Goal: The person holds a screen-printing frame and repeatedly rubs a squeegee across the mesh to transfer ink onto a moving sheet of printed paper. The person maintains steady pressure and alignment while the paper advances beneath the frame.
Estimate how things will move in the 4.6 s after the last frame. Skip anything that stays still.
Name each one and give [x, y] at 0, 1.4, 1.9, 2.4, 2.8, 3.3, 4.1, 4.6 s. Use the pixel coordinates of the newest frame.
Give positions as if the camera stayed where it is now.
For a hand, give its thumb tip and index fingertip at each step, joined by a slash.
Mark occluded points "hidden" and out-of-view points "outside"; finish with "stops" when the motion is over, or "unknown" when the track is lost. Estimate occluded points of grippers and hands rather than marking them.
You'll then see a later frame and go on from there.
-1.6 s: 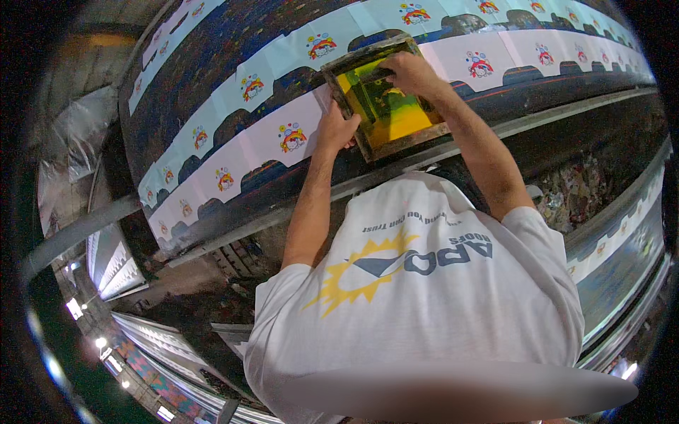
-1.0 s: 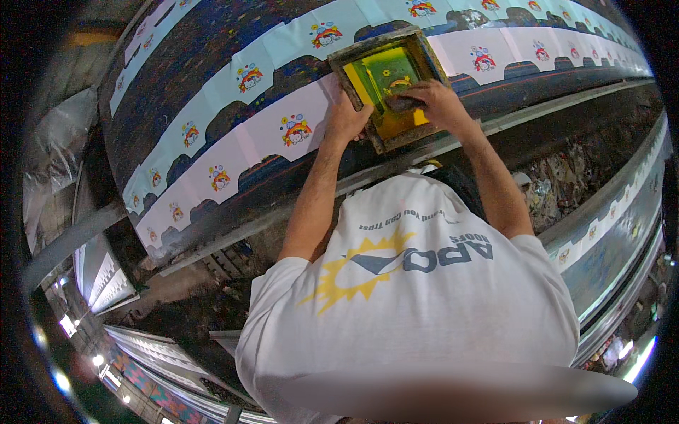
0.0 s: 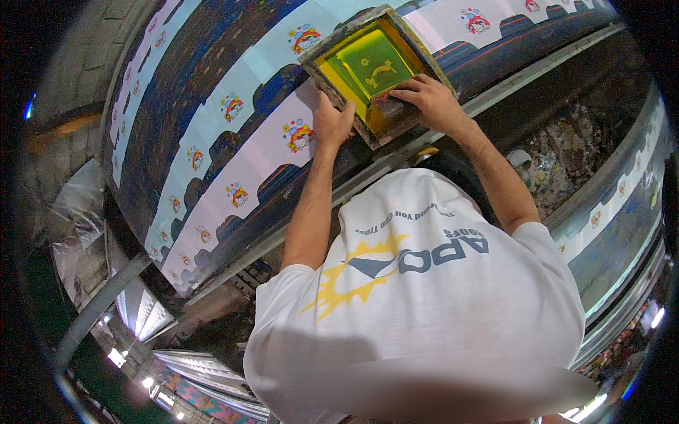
wooden screen-printing frame with yellow ink: [378, 76] [385, 75] [387, 75] [424, 47] [467, 28] stops
small brown squeegee: [394, 103] [366, 50] [404, 99] [442, 74] [482, 53] [481, 55] [444, 3] [487, 49]
left hand: [352, 101]/[329, 93] [363, 96]/[342, 93] [364, 97]/[346, 91] [396, 70]/[373, 56] [444, 45]/[422, 33] [439, 48]/[422, 38] [447, 44]/[424, 35] [453, 44]/[428, 36]
right hand: [419, 112]/[393, 91] [380, 48]/[363, 40] [429, 106]/[402, 90] [465, 85]/[441, 62] [502, 65]/[485, 44] [501, 64]/[483, 47] [454, 4]/outside [506, 59]/[485, 42]

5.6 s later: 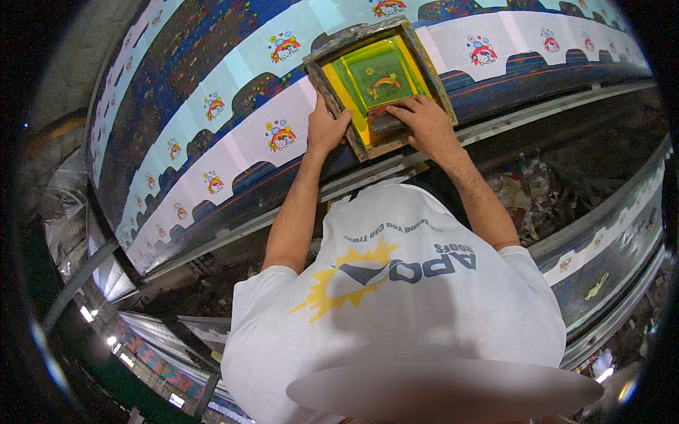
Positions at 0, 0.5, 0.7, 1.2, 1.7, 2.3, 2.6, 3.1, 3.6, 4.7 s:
wooden screen-printing frame with yellow ink: [380, 87] [375, 88] [374, 90] [375, 88] [381, 89] [386, 85] [449, 58] [471, 57] [465, 60] [472, 57]
small brown squeegee: [388, 118] [383, 119] [386, 122] [365, 71] [371, 63] [398, 117] [462, 91] [484, 88] [482, 78] [489, 87]
left hand: [348, 108]/[323, 80] [340, 113]/[321, 88] [343, 115]/[324, 92] [346, 109]/[326, 84] [355, 108]/[320, 87] [357, 107]/[318, 82] [419, 76]/[376, 45] [439, 75]/[409, 41] [439, 77]/[408, 42] [448, 72]/[407, 43]
right hand: [414, 133]/[391, 108] [407, 134]/[386, 110] [410, 136]/[389, 114] [385, 79]/[366, 62] [392, 66]/[369, 53] [423, 131]/[401, 106] [484, 105]/[466, 80] [501, 101]/[486, 81] [497, 89]/[484, 69] [508, 97]/[490, 77]

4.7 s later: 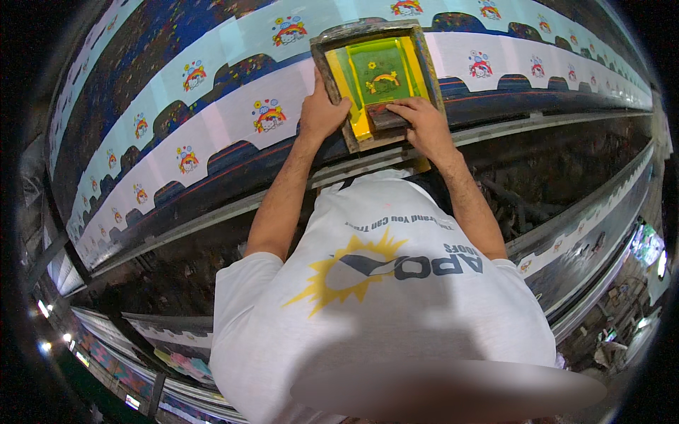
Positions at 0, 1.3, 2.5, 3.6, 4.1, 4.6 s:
wooden screen-printing frame with yellow ink: [379, 83] [467, 69] [469, 72] [524, 68] stops
small brown squeegee: [388, 116] [476, 102] [478, 91] [530, 92] [531, 95] [522, 48]
left hand: [346, 99]/[312, 68] [433, 79]/[414, 43] [447, 81]/[412, 47] [503, 73]/[485, 41] [505, 73]/[493, 39] [509, 75]/[484, 46]
right hand: [411, 126]/[391, 106] [489, 114]/[479, 95] [498, 101]/[481, 83] [540, 102]/[532, 87] [540, 106]/[533, 90] [532, 52]/[523, 41]

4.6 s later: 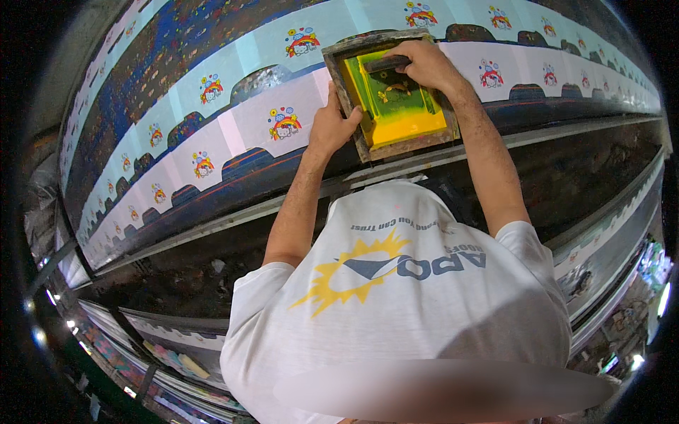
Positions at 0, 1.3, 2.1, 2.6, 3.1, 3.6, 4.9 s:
wooden screen-printing frame with yellow ink: [392, 93] [477, 81] [478, 78] [479, 80] [477, 80] [493, 78] [531, 76]
small brown squeegee: [386, 64] [485, 112] [486, 113] [477, 48] [487, 91] [499, 107] [535, 75]
left hand: [360, 110]/[327, 82] [445, 93]/[415, 54] [443, 86]/[426, 52] [454, 87]/[426, 56] [454, 89]/[423, 55] [468, 88]/[437, 50] [515, 81]/[503, 50]
right hand: [404, 64]/[387, 53] [499, 123]/[486, 105] [498, 122]/[488, 104] [489, 55]/[476, 42] [503, 101]/[488, 83] [517, 119]/[504, 101] [542, 85]/[537, 69]

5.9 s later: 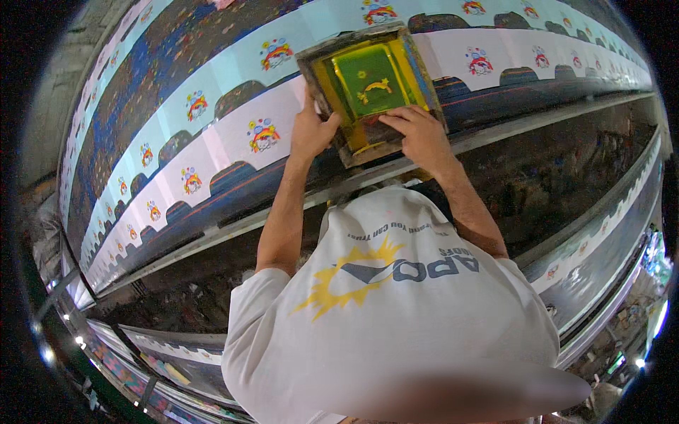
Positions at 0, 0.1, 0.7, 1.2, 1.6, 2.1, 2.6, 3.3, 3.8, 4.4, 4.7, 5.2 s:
wooden screen-printing frame with yellow ink: [372, 92] [373, 92] [469, 65] [468, 65] [458, 66] [464, 69] [481, 63] [529, 60] [523, 60] [529, 60] [531, 60] [538, 59]
small brown squeegee: [383, 127] [384, 127] [479, 96] [479, 99] [464, 52] [463, 47] [488, 91] [538, 83] [538, 75] [520, 30] [531, 63] [545, 85]
left hand: [340, 111]/[309, 80] [342, 110]/[309, 79] [437, 80]/[409, 44] [432, 80]/[414, 44] [434, 79]/[411, 44] [443, 81]/[410, 47] [455, 77]/[423, 41] [508, 69]/[487, 37] [508, 67]/[491, 38] [511, 65]/[499, 40] [512, 59]/[495, 32] [516, 60]/[500, 31]
right hand: [407, 132]/[387, 115] [409, 131]/[389, 114] [495, 109]/[482, 90] [494, 110]/[482, 92] [478, 62]/[465, 46] [477, 52]/[463, 40] [506, 102]/[493, 82] [549, 95]/[540, 77] [546, 84]/[539, 69] [528, 35]/[520, 24] [544, 69]/[532, 55] [556, 96]/[547, 78]

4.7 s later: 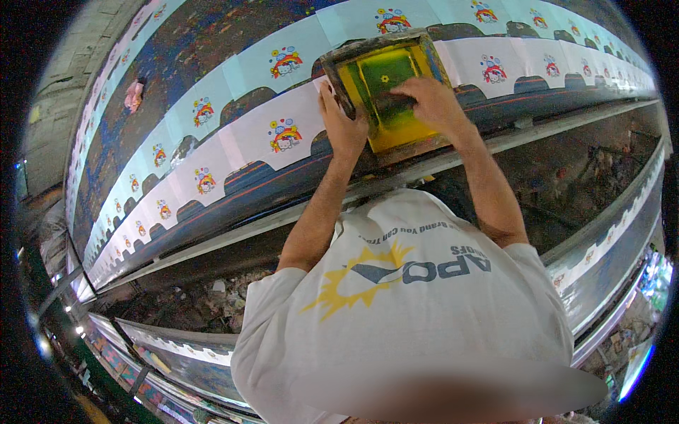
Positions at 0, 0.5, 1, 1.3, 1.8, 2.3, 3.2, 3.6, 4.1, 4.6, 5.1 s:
wooden screen-printing frame with yellow ink: [392, 96] [398, 93] [483, 74] [483, 75] [477, 77] [482, 76] [502, 72] [544, 69] [540, 70] [531, 69] [537, 71]
small brown squeegee: [394, 101] [405, 129] [490, 105] [490, 105] [492, 104] [471, 39] [510, 102] [551, 97] [551, 96] [541, 69] [531, 48]
left hand: [360, 105]/[322, 82] [361, 106]/[328, 79] [447, 78]/[423, 50] [446, 78]/[422, 50] [446, 78]/[423, 53] [452, 76]/[429, 50] [471, 77]/[453, 44] [521, 71]/[505, 40] [514, 70]/[495, 42] [511, 70]/[498, 42] [517, 72]/[502, 43]
right hand: [417, 102]/[395, 88] [430, 139]/[410, 119] [507, 117]/[492, 98] [501, 119]/[493, 96] [505, 115]/[493, 96] [480, 43]/[471, 31] [524, 115]/[514, 96] [559, 110]/[554, 90] [558, 108]/[554, 89] [550, 78]/[542, 62] [540, 53]/[533, 42]

